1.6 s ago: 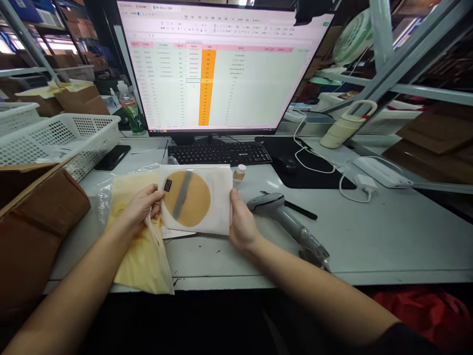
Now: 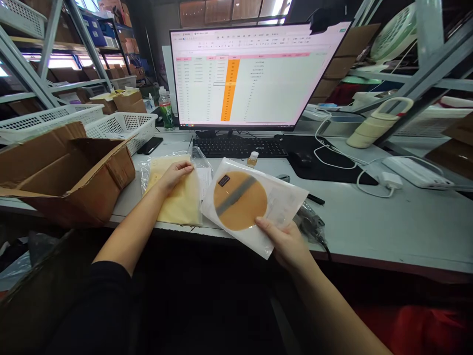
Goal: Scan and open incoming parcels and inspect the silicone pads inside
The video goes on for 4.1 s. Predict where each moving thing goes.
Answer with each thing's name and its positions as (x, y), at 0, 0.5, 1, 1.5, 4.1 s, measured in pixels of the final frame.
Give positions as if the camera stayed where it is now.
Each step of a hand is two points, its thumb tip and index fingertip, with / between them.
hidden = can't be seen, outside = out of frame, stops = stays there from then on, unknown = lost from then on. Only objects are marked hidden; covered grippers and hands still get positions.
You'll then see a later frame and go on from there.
tan silicone pad in clear sleeve: (250, 202) (229, 209) (230, 210) (231, 210) hidden
yellow beauty zip pouch: (177, 197) (174, 202) (174, 204) (177, 204) (226, 201)
left hand: (194, 168)/(192, 169) (199, 172)/(196, 175) (200, 172)/(196, 175) (203, 173)/(199, 176) unknown
right hand: (256, 215)/(252, 201) (239, 217)/(233, 208) (241, 215)/(235, 207) (242, 216)/(235, 206) unknown

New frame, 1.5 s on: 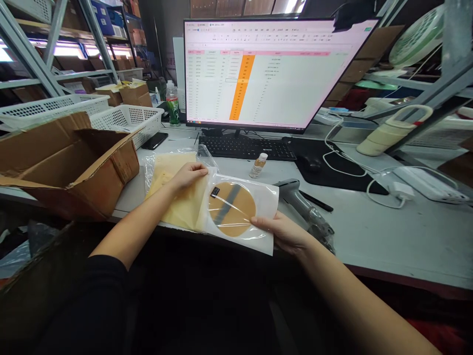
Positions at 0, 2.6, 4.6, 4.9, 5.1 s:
tan silicone pad in clear sleeve: (238, 212) hidden (273, 215) (267, 216) (272, 218)
yellow beauty zip pouch: (184, 203) (282, 223) stops

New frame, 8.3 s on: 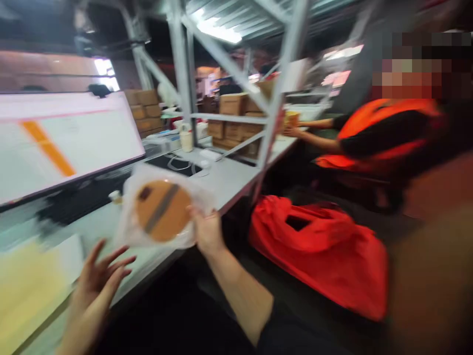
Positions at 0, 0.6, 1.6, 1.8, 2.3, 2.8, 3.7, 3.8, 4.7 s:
tan silicone pad in clear sleeve: (164, 211) (195, 184) (134, 233) (128, 240) (133, 235) (130, 281) (128, 284) (130, 283) (131, 282)
yellow beauty zip pouch: (28, 294) outside outside outside outside outside outside outside outside
left hand: (120, 265)/(107, 240) (51, 263)/(54, 250) (57, 266)/(68, 268) (53, 266)/(72, 257) (58, 299)/(60, 276) (54, 302)/(56, 312) (70, 290)/(67, 291) (79, 287)/(68, 295) (73, 293)/(69, 297)
right hand: (187, 207)/(188, 198) (203, 195)/(208, 183) (140, 231)/(147, 224) (133, 248)/(139, 239) (138, 241)/(142, 231) (140, 265)/(136, 261) (134, 272)/(129, 264) stops

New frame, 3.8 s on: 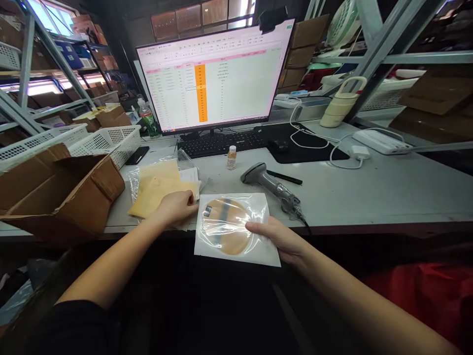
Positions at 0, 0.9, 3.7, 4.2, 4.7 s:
tan silicone pad in clear sleeve: (233, 228) (234, 228) (232, 199) (232, 202) (233, 204)
yellow beauty zip pouch: (163, 200) (162, 200) hidden hidden (170, 190)
right hand: (245, 224)/(235, 213) (245, 225)/(235, 214) (236, 213)/(236, 205) unknown

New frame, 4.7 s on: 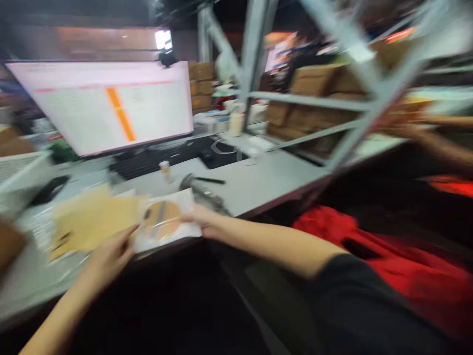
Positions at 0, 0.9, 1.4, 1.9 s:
left hand: (134, 245)/(142, 230) (127, 248)/(140, 237) (125, 248)/(136, 229) (117, 250)/(131, 230)
right hand: (176, 228)/(171, 213) (166, 221)/(162, 219) (176, 214)/(180, 221) (178, 219)/(173, 220)

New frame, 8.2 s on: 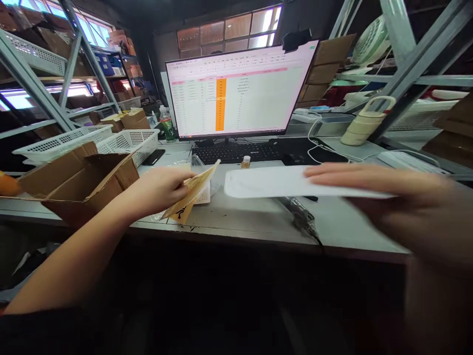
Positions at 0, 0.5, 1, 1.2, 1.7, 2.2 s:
tan silicone pad in clear sleeve: hidden (265, 166) (210, 189) hidden hidden hidden
white rounded backing card: (296, 181) (265, 162) (210, 185) hidden hidden hidden
yellow beauty zip pouch: (189, 194) (196, 200) (200, 203) (202, 204) (200, 201) (228, 184)
left hand: (185, 185)/(201, 181) (210, 191)/(216, 195) unknown
right hand: (315, 198)/(288, 193) (290, 151)/(266, 162) (209, 195)/(210, 181) (227, 162)/(219, 157) (227, 169)/(233, 172) (236, 131)/(238, 141)

